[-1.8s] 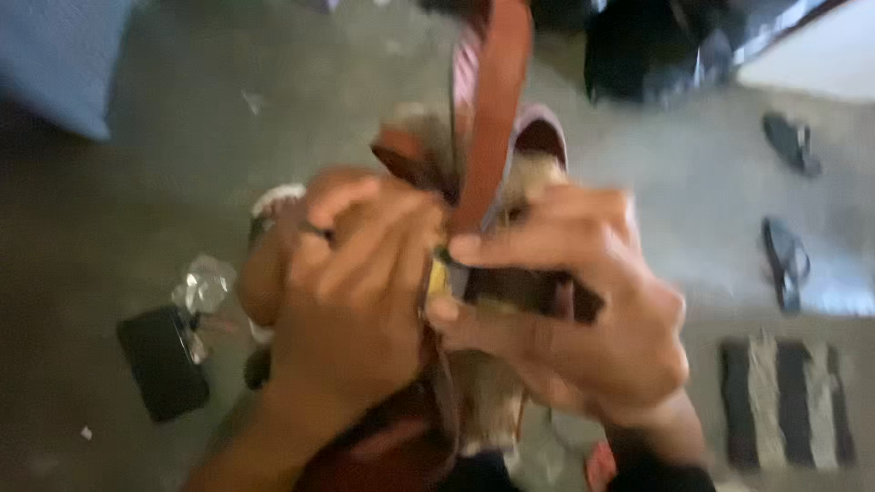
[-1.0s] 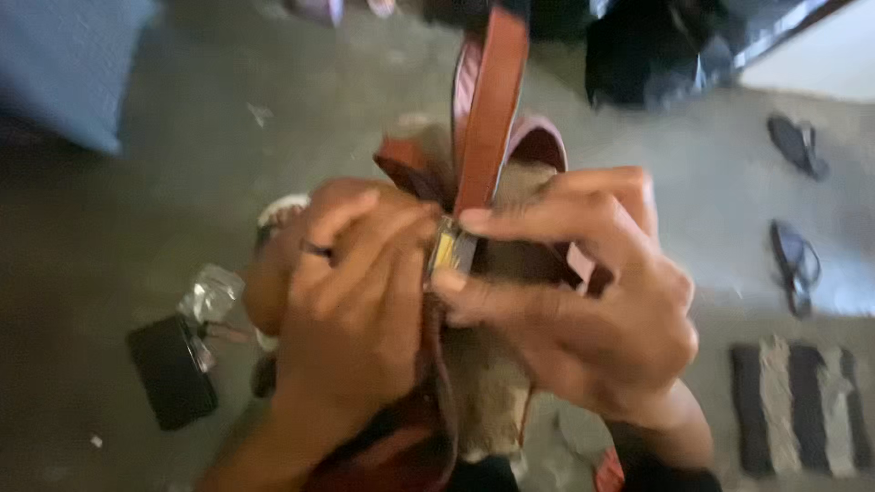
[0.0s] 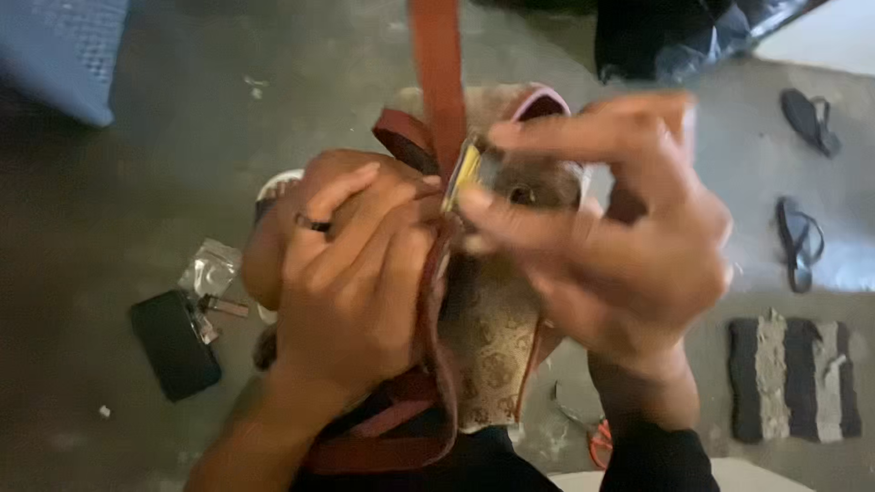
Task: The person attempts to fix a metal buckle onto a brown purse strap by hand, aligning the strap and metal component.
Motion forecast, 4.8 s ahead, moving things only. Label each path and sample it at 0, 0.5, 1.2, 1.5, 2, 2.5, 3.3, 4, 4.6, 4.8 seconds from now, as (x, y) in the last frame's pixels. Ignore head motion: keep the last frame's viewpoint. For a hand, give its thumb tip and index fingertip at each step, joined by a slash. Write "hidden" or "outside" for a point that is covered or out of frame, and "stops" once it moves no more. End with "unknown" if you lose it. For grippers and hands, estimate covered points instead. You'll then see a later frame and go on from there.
gold metal buckle: (469, 178) (434, 280) (475, 190) (433, 299) (474, 212) (410, 290) (370, 381) (371, 371) (394, 370) (398, 340)
beige purse with brown straps: (481, 273) (487, 299) (487, 285) (481, 300) (480, 295) (473, 298) (468, 310) (471, 314) (471, 316) (474, 306)
left hand: (421, 265)/(434, 237) (412, 272)/(432, 215) (410, 282)/(428, 234) (406, 277)/(430, 241) (411, 277)/(430, 238) (436, 269)/(434, 215) (428, 306)/(436, 242) (427, 265)/(430, 237) (414, 287)/(424, 222) (414, 272)/(425, 206)
right hand: (452, 258)/(472, 224) (453, 275)/(470, 232) (468, 272)/(472, 223) (503, 252)/(531, 207) (480, 283)/(483, 246) (450, 269)/(445, 258) (392, 350)/(406, 305) (391, 357)/(389, 318) (423, 323)/(420, 297) (440, 323)/(426, 285)

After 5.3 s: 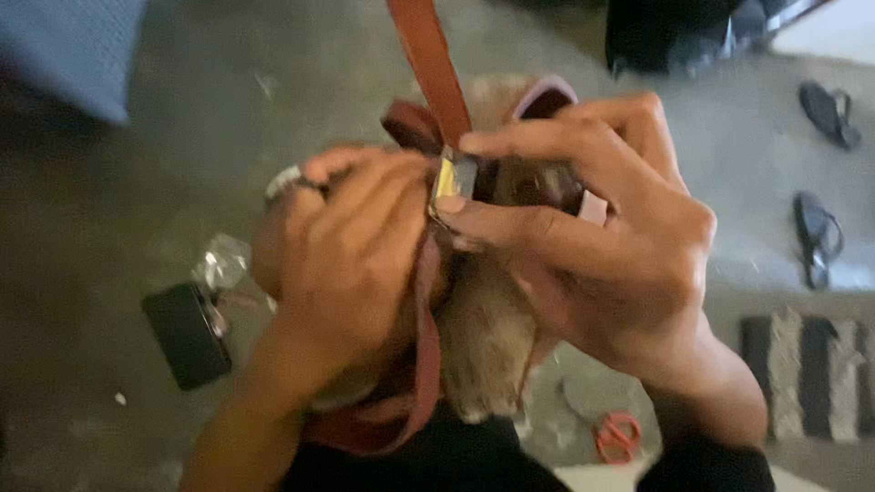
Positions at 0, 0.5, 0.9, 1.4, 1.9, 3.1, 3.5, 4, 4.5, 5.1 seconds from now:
gold metal buckle: (453, 182) (409, 300) (409, 296) (461, 190) (397, 319) (401, 254) (405, 254) (424, 215) (613, 201) (399, 446)
beige purse with brown straps: (481, 267) (472, 295) (475, 286) (478, 265) (470, 259) (475, 242) (473, 248) (481, 272) (470, 272) (469, 264)
left hand: (423, 258)/(439, 204) (418, 258)/(432, 185) (416, 257)/(432, 191) (417, 255)/(433, 209) (420, 246)/(431, 198) (422, 253)/(441, 195) (415, 250)/(429, 205) (416, 257)/(437, 207) (424, 233)/(428, 217) (420, 236)/(425, 224)
right hand: (451, 268)/(448, 259) (458, 257)/(458, 218) (438, 270)/(456, 206) (460, 254)/(461, 256) (496, 234)/(538, 191) (409, 255)/(410, 230) (413, 243)/(416, 243) (411, 293)/(422, 245) (610, 250)/(636, 216) (399, 454)/(394, 481)

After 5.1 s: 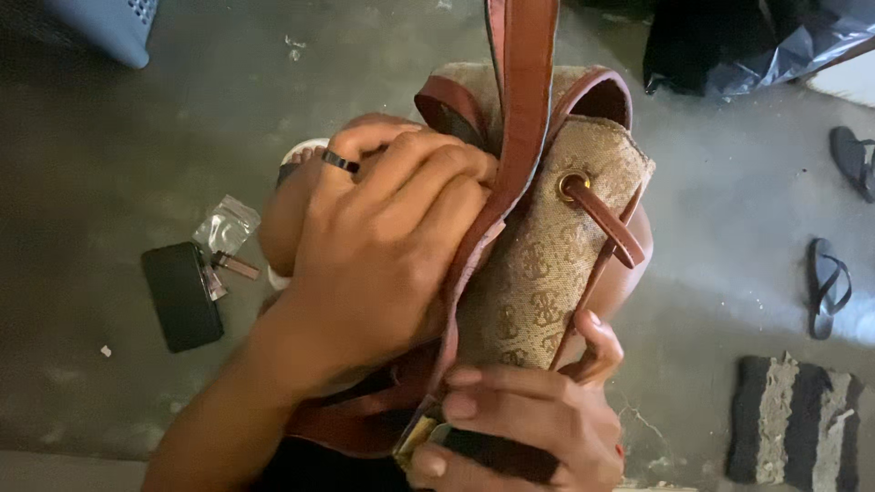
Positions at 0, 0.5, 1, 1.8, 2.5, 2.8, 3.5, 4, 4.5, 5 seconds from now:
gold metal buckle: (421, 437) (343, 410) (328, 407) (480, 261) (436, 279) (424, 320) (482, 201) (455, 276) (433, 328) (514, 224)
beige purse with brown straps: (526, 249) (527, 245) (527, 243) (513, 259) (512, 260) (512, 271) (512, 255) (519, 242) (520, 268) (526, 281)
left hand: (478, 209)/(478, 197) (492, 225)/(471, 212) (490, 244)/(470, 223) (469, 221)/(476, 196) (478, 240)/(477, 209) (477, 231)/(483, 194) (450, 236)/(488, 197) (490, 217)/(484, 184) (453, 251)/(480, 197) (497, 246)/(498, 220)
right hand: (421, 446)/(414, 475) (331, 407)/(374, 391) (328, 393)/(361, 393) (505, 288)/(510, 295) (463, 309)/(468, 302) (459, 322)/(442, 339) (698, 180)/(689, 243) (474, 267)/(487, 250) (469, 301)/(492, 258) (538, 249)/(540, 235)

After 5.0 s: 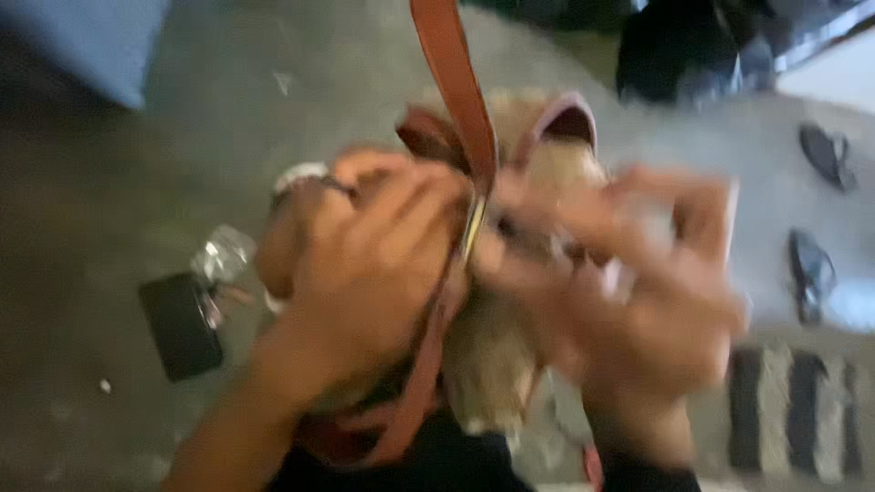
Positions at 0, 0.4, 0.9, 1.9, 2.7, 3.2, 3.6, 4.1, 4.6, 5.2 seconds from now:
gold metal buckle: (479, 224) (434, 301) (461, 194) (413, 314) (439, 274) (442, 301) (459, 241) (418, 281) (482, 176) (428, 304)
beige purse with brown straps: (495, 276) (496, 271) (486, 249) (500, 254) (501, 247) (505, 268) (501, 261) (496, 267) (510, 265) (498, 281)
left hand: (465, 245)/(466, 221) (467, 234)/(463, 217) (439, 242)/(447, 196) (450, 207)/(442, 209) (450, 223)/(458, 211) (465, 223)/(473, 168) (475, 217)/(461, 190) (478, 194)/(451, 188) (441, 213)/(476, 166) (470, 215)/(443, 212)
right hand: (503, 246)/(503, 232) (440, 318)/(449, 285) (539, 228)/(576, 193) (440, 283)/(442, 261) (453, 270)/(467, 232) (479, 285)/(526, 229) (507, 208)/(504, 209) (453, 268)/(459, 217) (577, 217)/(614, 164) (492, 269)/(460, 265)

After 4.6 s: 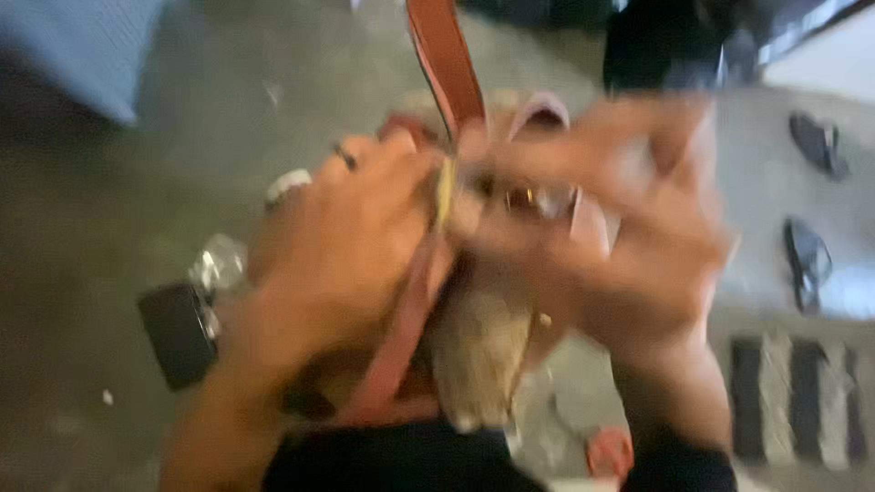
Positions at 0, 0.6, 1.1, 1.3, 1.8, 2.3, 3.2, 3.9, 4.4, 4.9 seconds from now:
gold metal buckle: (450, 191) (390, 312) (445, 174) (435, 203) (411, 222) (391, 290) (417, 244) (437, 152) (368, 319) (406, 238)
beige purse with brown straps: (481, 273) (468, 289) (474, 256) (478, 258) (462, 250) (470, 272) (467, 276) (466, 250) (464, 262) (467, 269)
left hand: (414, 227)/(445, 182) (438, 228)/(414, 227) (425, 227)/(429, 199) (445, 214)/(430, 203) (440, 210)/(418, 210) (431, 220)/(416, 220) (424, 254)/(420, 223) (424, 249)/(412, 218) (410, 239)/(411, 197) (431, 260)/(416, 222)
right hand: (540, 225)/(569, 174) (446, 277)/(418, 275) (525, 154)/(521, 160) (424, 148)/(436, 127) (435, 239)/(436, 226) (416, 284)/(419, 245) (422, 288)/(447, 229) (428, 227)/(437, 234) (487, 208)/(522, 153) (408, 281)/(413, 237)

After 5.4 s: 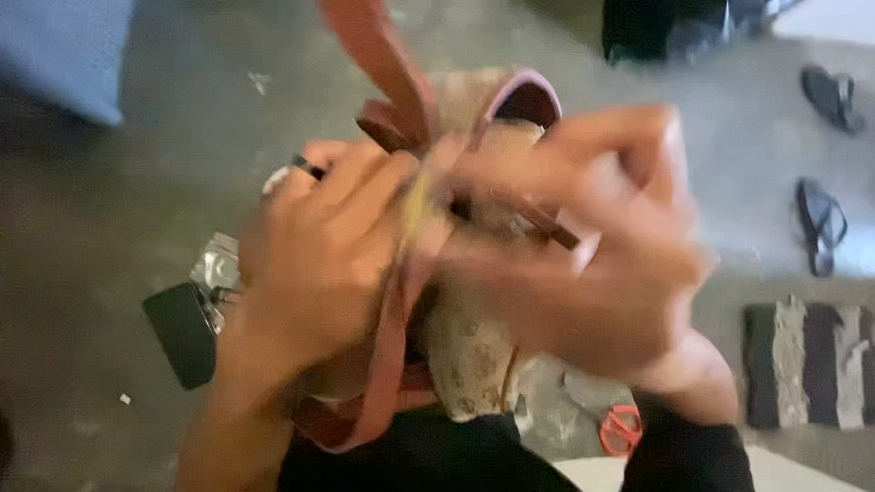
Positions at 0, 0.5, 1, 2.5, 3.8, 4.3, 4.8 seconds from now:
gold metal buckle: (418, 202) (383, 334) (437, 220) (428, 150) (446, 167) (402, 322) (530, 109)
beige purse with brown straps: (472, 257) (473, 275) (474, 283) (466, 252) (478, 255) (473, 272) (474, 285)
left hand: (433, 234)/(421, 226) (421, 248)/(413, 240) (440, 261)/(432, 236) (388, 239)/(403, 199) (429, 254)/(423, 199) (418, 240)/(416, 238) (432, 238)/(413, 225)
right hand: (450, 271)/(424, 260) (507, 234)/(543, 207) (487, 309)/(519, 244) (555, 176)/(598, 163) (449, 283)/(458, 230) (429, 308)/(432, 292) (561, 146)/(554, 122)

